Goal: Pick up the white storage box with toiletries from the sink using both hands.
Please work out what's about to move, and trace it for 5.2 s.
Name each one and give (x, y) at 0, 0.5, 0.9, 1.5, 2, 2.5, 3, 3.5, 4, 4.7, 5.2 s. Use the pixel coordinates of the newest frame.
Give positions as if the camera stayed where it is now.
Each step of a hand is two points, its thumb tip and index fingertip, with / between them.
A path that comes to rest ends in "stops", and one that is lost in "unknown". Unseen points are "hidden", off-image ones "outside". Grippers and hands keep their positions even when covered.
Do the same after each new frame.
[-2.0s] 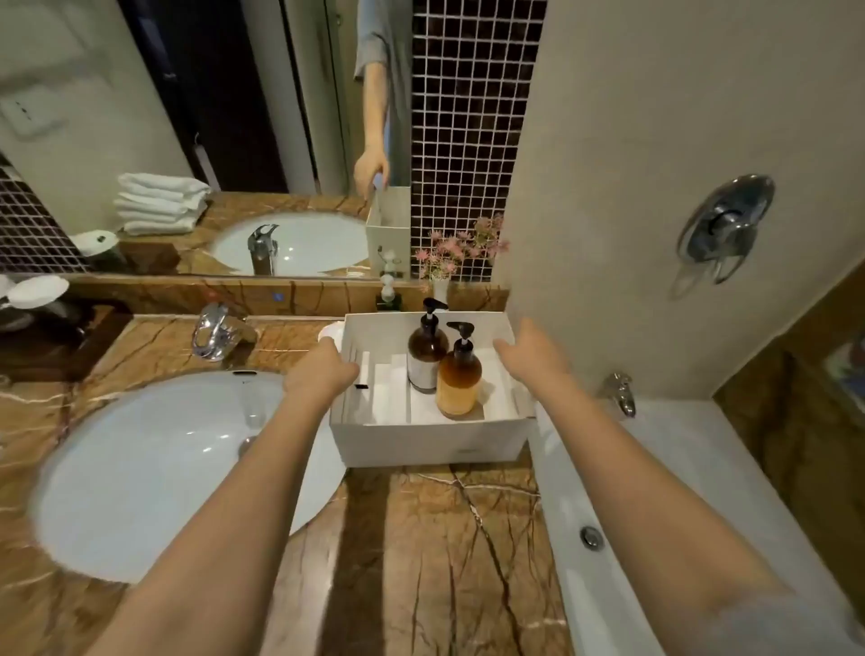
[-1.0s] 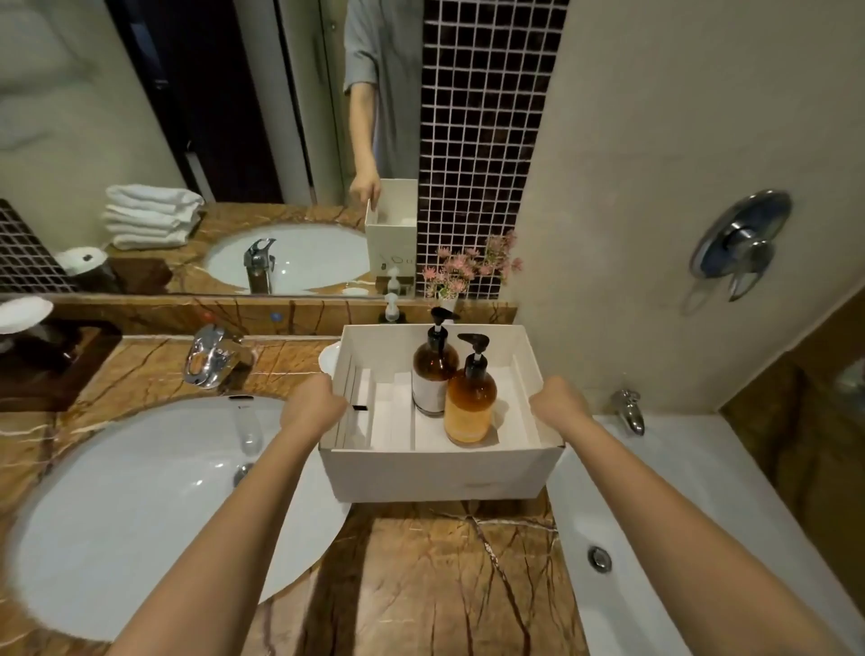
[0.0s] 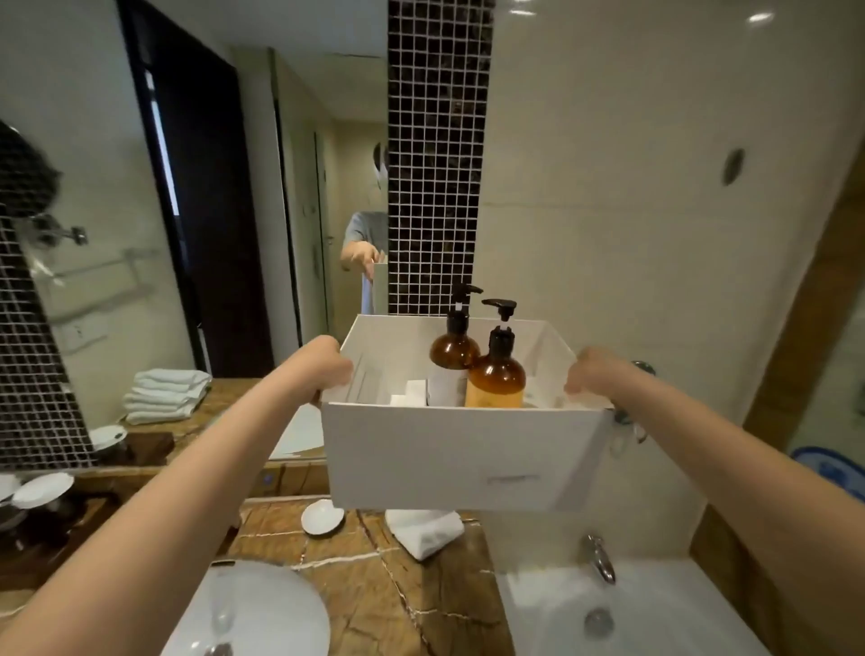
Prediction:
white storage box: (464, 413) (559, 427) (760, 504) hidden hidden hidden hidden hidden hidden hidden hidden
amber pump bottle with white label: (453, 363) (562, 369) (768, 424) hidden hidden hidden hidden hidden hidden hidden hidden
amber pump bottle with yellow label: (496, 383) (613, 396) outside hidden hidden hidden hidden hidden hidden hidden hidden
left hand: (339, 374)/(342, 373) (442, 365)/(445, 363) (589, 382)/(592, 379) unknown
right hand: (572, 386)/(571, 383) (708, 413)/(715, 402) outside unknown

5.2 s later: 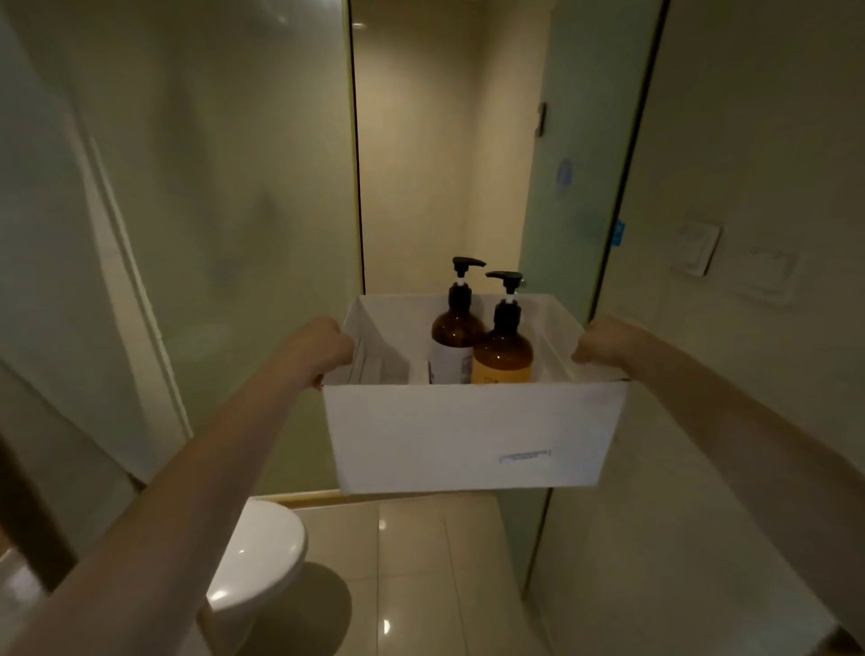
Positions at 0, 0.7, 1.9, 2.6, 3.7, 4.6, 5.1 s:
white storage box: (470, 392) (463, 303) (435, 266) (442, 242) (416, 220) (345, 219) (311, 224)
amber pump bottle with white label: (456, 344) (453, 273) (431, 248) (440, 228) (411, 208) (338, 209) (302, 214)
amber pump bottle with yellow label: (503, 358) (482, 282) (448, 255) (454, 233) (423, 211) (349, 211) (311, 216)
left hand: (340, 357)/(345, 359) (379, 281)/(383, 278) (388, 254)/(390, 253) (403, 232)/(404, 231) (383, 215)/(384, 214) (320, 216)/(323, 214) (291, 222)/(295, 219)
right hand: (575, 358)/(579, 354) (528, 283)/(530, 282) (478, 255)/(479, 258) (478, 233)/(480, 236) (440, 209)/(441, 210) (359, 208)/(357, 210) (317, 213)/(313, 214)

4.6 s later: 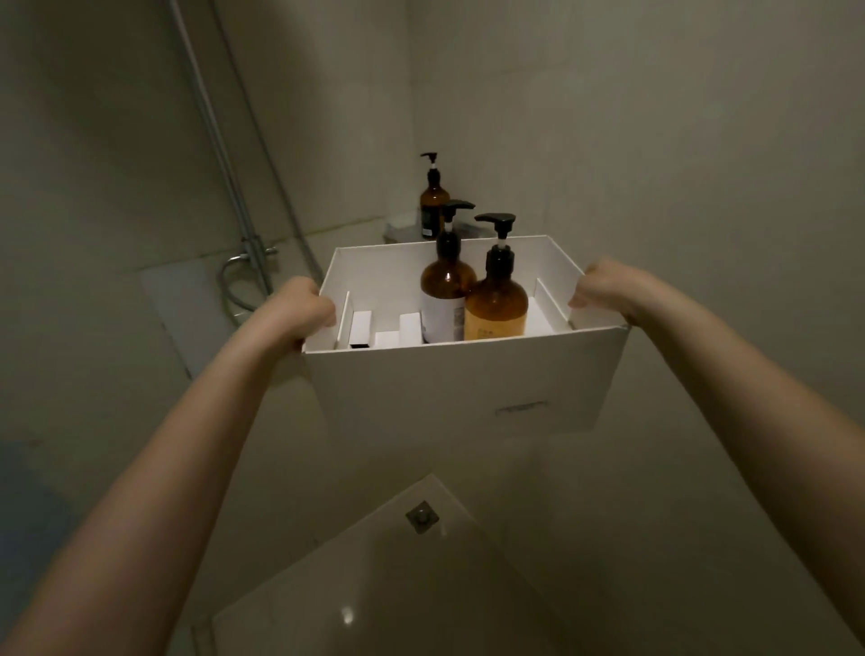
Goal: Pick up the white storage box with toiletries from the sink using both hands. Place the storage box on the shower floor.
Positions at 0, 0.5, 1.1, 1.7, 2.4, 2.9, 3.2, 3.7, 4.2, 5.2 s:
white storage box: (459, 342) (361, 316) (331, 343) (334, 421) (360, 523) (370, 573) (373, 592) (378, 605) stops
amber pump bottle with white label: (446, 295) (340, 282) (311, 317) (320, 405) (350, 506) (361, 556) (364, 575) (367, 588) stops
amber pump bottle with yellow label: (496, 310) (383, 288) (350, 325) (354, 411) (376, 512) (384, 561) (386, 579) (389, 592) (389, 593) (394, 602)
left hand: (326, 322)/(324, 319) (232, 318)/(234, 313) (228, 375)/(231, 377) (262, 463)/(260, 477) (306, 564)/(307, 567) (324, 610)/(324, 611) (330, 630)/(331, 633) (336, 645)/(337, 645) (336, 644)/(336, 645) (377, 593)/(363, 579)
right hand: (574, 300)/(578, 297) (440, 273)/(442, 268) (389, 294)/(388, 296) (394, 391)/(396, 398) (407, 493)/(409, 499) (411, 543)/(413, 549) (411, 560)/(413, 567) (413, 576)/(414, 582) (414, 576)/(416, 579) (392, 619)/(385, 593)

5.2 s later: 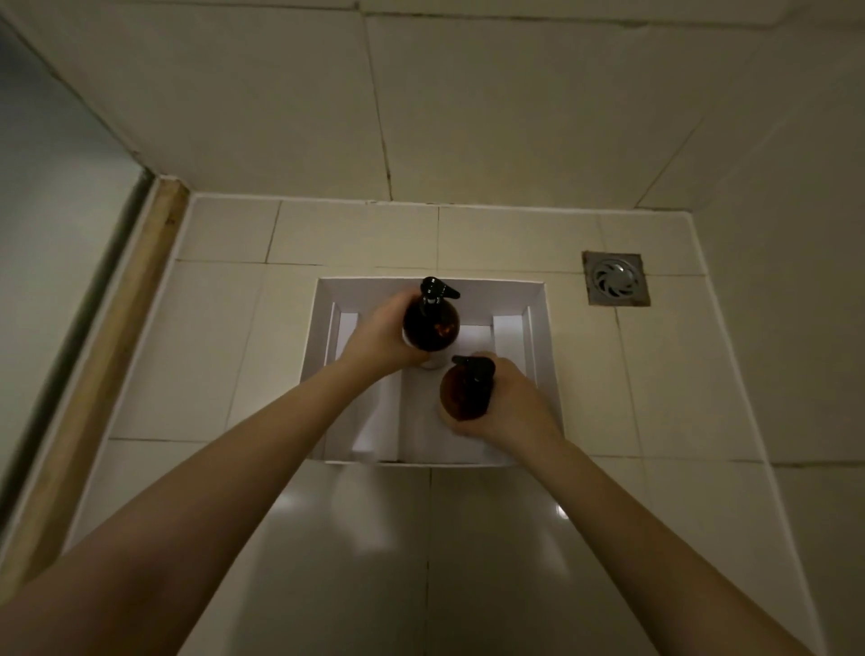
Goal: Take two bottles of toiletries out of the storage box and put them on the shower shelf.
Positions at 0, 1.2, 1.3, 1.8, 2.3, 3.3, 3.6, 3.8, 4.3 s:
amber pump bottle with white label: (431, 326) (288, 242) (285, 233) outside hidden hidden hidden hidden hidden
amber pump bottle with yellow label: (468, 394) (471, 253) (464, 237) hidden hidden hidden hidden hidden hidden
left hand: (442, 350)/(432, 302) (307, 265)/(257, 187) (301, 254)/(254, 175) outside unknown
right hand: (442, 422)/(460, 362) (445, 287)/(470, 188) (442, 272)/(461, 173) unknown

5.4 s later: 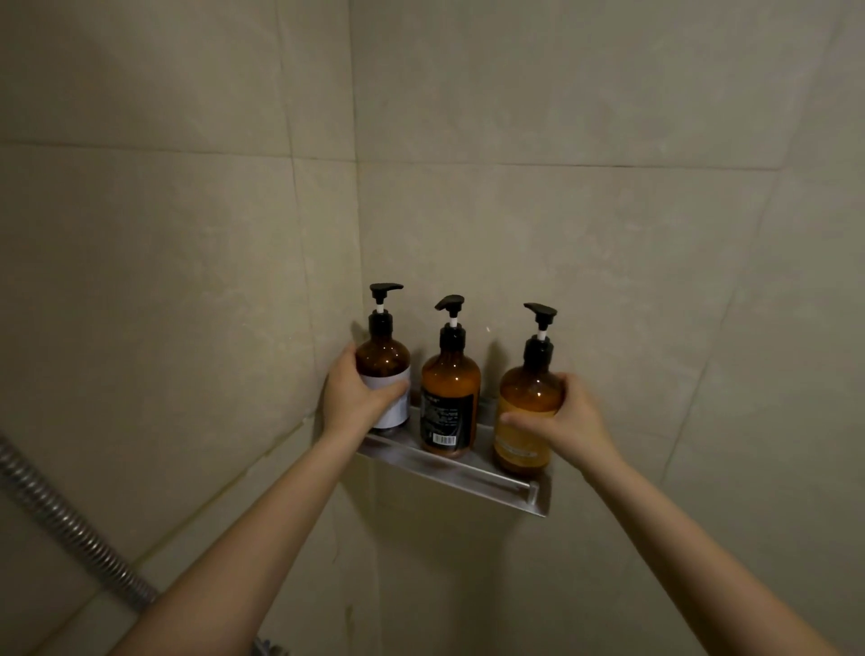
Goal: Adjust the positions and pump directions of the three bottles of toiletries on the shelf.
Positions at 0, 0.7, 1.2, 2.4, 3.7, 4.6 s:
left hand: (411, 383)/(380, 348) (477, 375)/(438, 346) (474, 378)/(451, 357) (472, 383)/(442, 347) (469, 378)/(443, 342) (462, 384)/(454, 351)
right hand: (500, 417)/(539, 377) (503, 386)/(550, 374) (521, 388)/(552, 365) stops

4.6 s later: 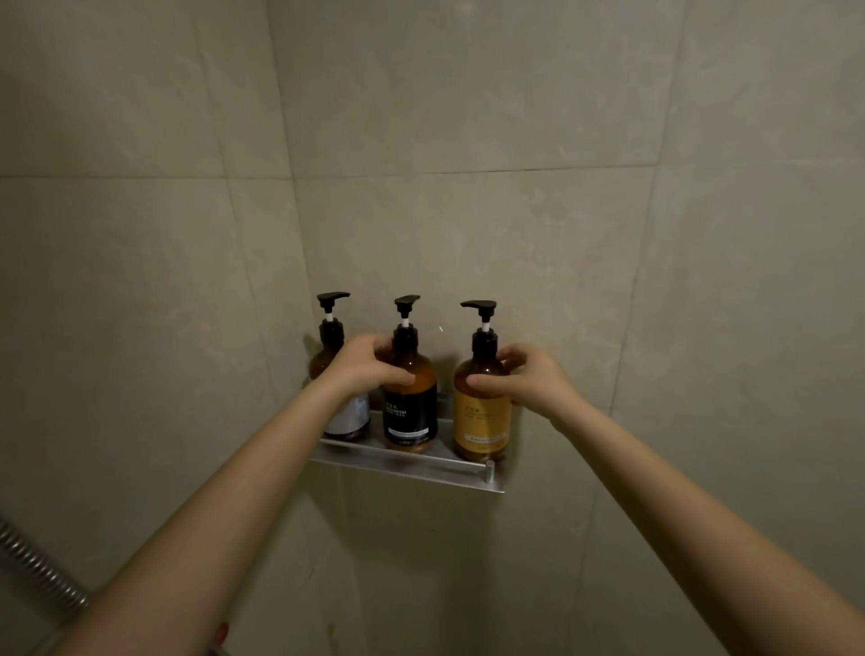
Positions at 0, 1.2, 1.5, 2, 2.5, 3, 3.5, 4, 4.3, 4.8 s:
left hand: (415, 378)/(405, 349) (363, 365)/(329, 345) (369, 362)/(326, 351) (365, 360)/(340, 350) (354, 360)/(334, 349) (353, 360)/(334, 351) (355, 361)/(340, 354) (355, 362)/(331, 339) (392, 362)/(382, 336) (490, 383)/(463, 348)
right hand: (466, 377)/(494, 353) (463, 380)/(488, 356) (464, 379)/(488, 356) (463, 378)/(487, 356) (462, 378)/(491, 355) (461, 376)/(490, 354) (460, 376)/(488, 353) (459, 375)/(486, 353) (488, 311)/(494, 307) (475, 301)/(479, 304)

